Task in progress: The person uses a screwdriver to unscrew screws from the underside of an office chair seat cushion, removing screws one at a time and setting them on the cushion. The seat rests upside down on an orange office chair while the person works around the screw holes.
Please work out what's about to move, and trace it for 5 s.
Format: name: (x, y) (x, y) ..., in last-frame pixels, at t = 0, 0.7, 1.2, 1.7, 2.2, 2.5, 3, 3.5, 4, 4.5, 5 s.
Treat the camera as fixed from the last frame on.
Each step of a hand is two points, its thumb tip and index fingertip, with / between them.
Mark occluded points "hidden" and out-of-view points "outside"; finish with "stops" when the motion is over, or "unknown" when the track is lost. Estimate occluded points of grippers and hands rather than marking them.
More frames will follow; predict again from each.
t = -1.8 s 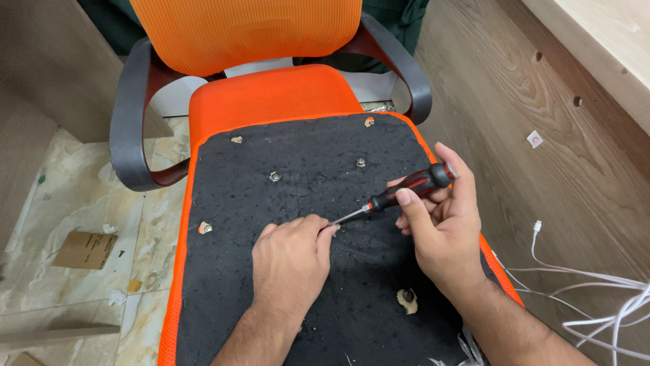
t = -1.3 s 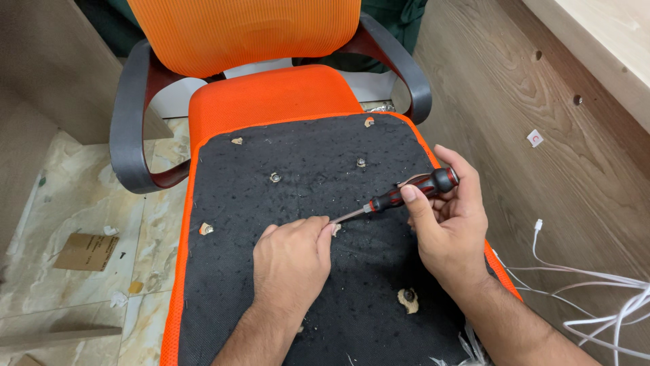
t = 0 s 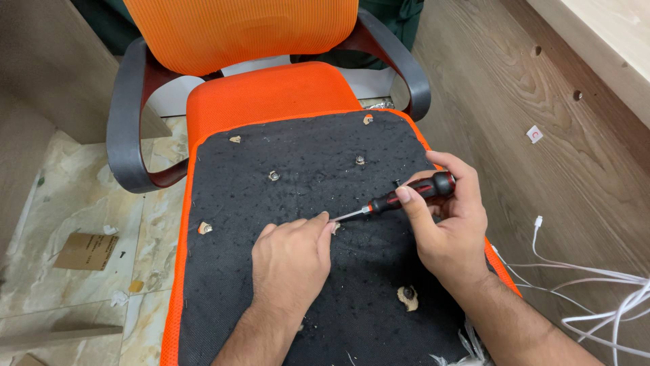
left hand: (331, 226)/(326, 218) (332, 226)/(330, 221) (333, 227)/(329, 224) (334, 225)/(328, 219) (336, 230)/(326, 229) stops
right hand: (403, 194)/(430, 154) (408, 197)/(438, 150) (407, 194)/(440, 150) (410, 192)/(445, 149) (413, 190)/(448, 150) (409, 194)/(449, 143) (412, 188)/(447, 148) (413, 193)/(447, 147) (415, 191)/(448, 147) (407, 191)/(444, 148) (415, 189)/(447, 142)

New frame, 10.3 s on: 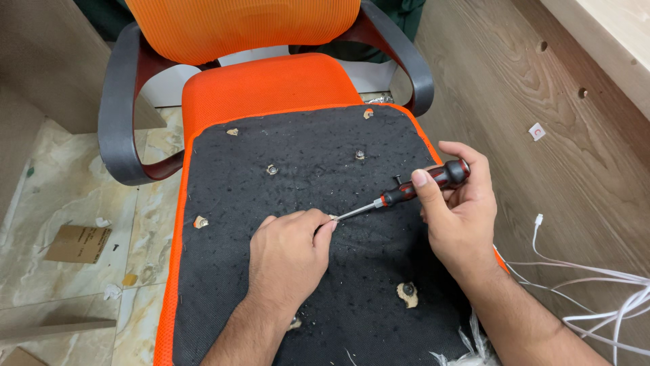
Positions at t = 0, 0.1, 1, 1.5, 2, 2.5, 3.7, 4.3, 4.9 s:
red and black screwdriver: (402, 193) (401, 191) (399, 190) (403, 192) (402, 190) (403, 191) (385, 171) (393, 178) (398, 174)
left hand: (331, 223)/(328, 230) (331, 223)/(327, 230) (329, 222)/(325, 230) (330, 221)/(327, 228) (329, 221)/(326, 228) (331, 222)/(327, 225) (332, 222)/(326, 226) (293, 220)/(296, 202) (299, 218)/(295, 200)
right hand: (419, 175)/(442, 145) (425, 184)/(448, 141) (429, 179)/(450, 137) (425, 168)/(440, 156) (436, 172)/(446, 142) (423, 170)/(439, 151) (399, 136)/(420, 108) (408, 160)/(448, 125) (408, 160)/(453, 120)

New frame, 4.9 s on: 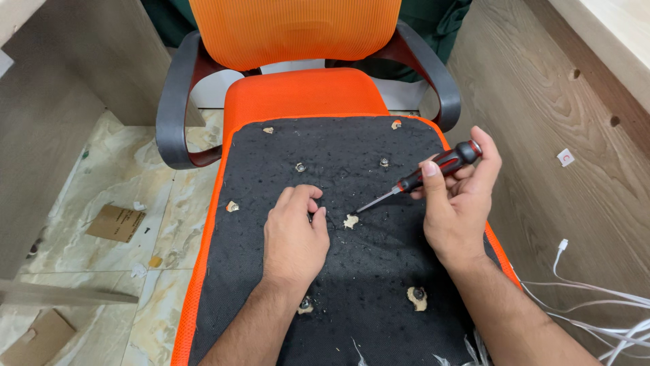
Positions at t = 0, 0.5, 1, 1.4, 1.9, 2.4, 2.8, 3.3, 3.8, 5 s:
red and black screwdriver: (416, 179) (421, 177) (424, 177) (433, 173) (407, 182) (406, 182) (411, 184) (405, 184) stops
left hand: (319, 213)/(317, 196) (322, 212)/(321, 195) (323, 213)/(323, 198) (326, 212)/(324, 197) (328, 214)/(323, 200) (334, 217)/(326, 200) (351, 226)/(351, 217) (354, 229)/(346, 204) (350, 227)/(342, 204) (345, 229)/(337, 204)
right hand: (428, 166)/(473, 131) (435, 162)/(487, 127) (435, 166)/(491, 133) (444, 162)/(506, 132) (417, 172)/(463, 130) (415, 171)/(462, 128) (397, 183)/(415, 144) (379, 193)/(375, 192) (378, 198)/(369, 196) (381, 194)/(369, 196)

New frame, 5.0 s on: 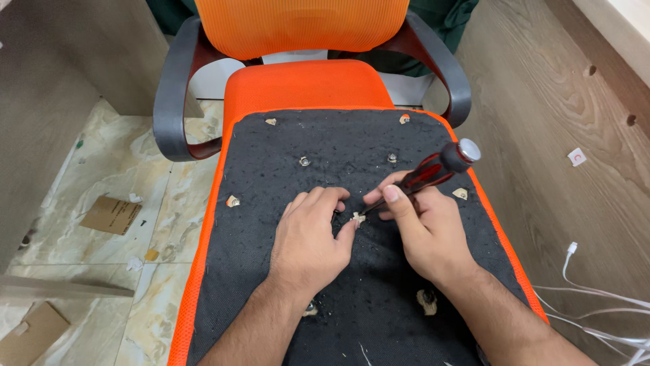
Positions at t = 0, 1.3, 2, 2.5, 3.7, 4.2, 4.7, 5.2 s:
red and black screwdriver: (414, 181) (438, 194) (404, 185) (405, 187) (366, 250) (372, 255) (377, 251) (418, 180)
small black screw: hidden hidden (335, 215) (332, 217) (332, 216) (329, 209) (329, 209) (323, 205)
left hand: (352, 224)/(344, 198) (351, 226)/(342, 193) (351, 224)/(341, 196) (338, 219)/(339, 194) (338, 221)/(337, 196) (323, 208)/(329, 188) stops
right hand: (391, 189)/(378, 191) (402, 197)/(393, 186) (381, 198)/(368, 196) (381, 198)/(368, 198) (349, 251)/(341, 227) (347, 260)/(339, 231) (354, 252)/(349, 228) (399, 185)/(384, 186)

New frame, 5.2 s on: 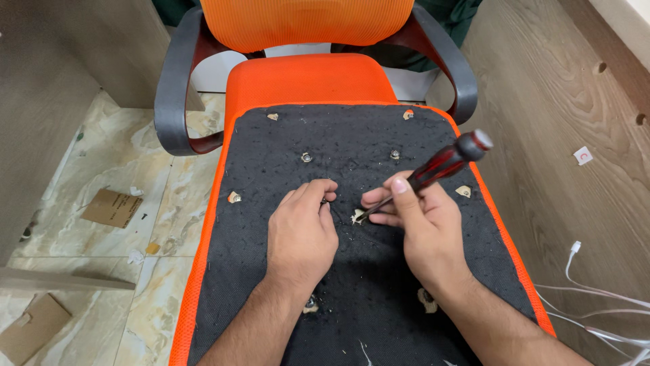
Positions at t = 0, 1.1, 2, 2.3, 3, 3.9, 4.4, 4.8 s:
red and black screwdriver: (421, 178) (446, 169) (421, 171) (459, 169) (419, 173) (499, 143) stops
left hand: (325, 206)/(331, 187) (326, 206)/(332, 190) (326, 207)/(332, 191) (327, 207)/(333, 191) (328, 207)/(332, 191) (343, 214)/(346, 200) (345, 216)/(347, 203) (348, 219)/(347, 203)
right hand: (402, 182)/(388, 184) (430, 168)/(409, 170) (404, 173)/(392, 180) (438, 168)/(420, 167) (403, 178)/(388, 186) (485, 133)/(466, 132) (490, 129)/(469, 135) (486, 127)/(468, 133)

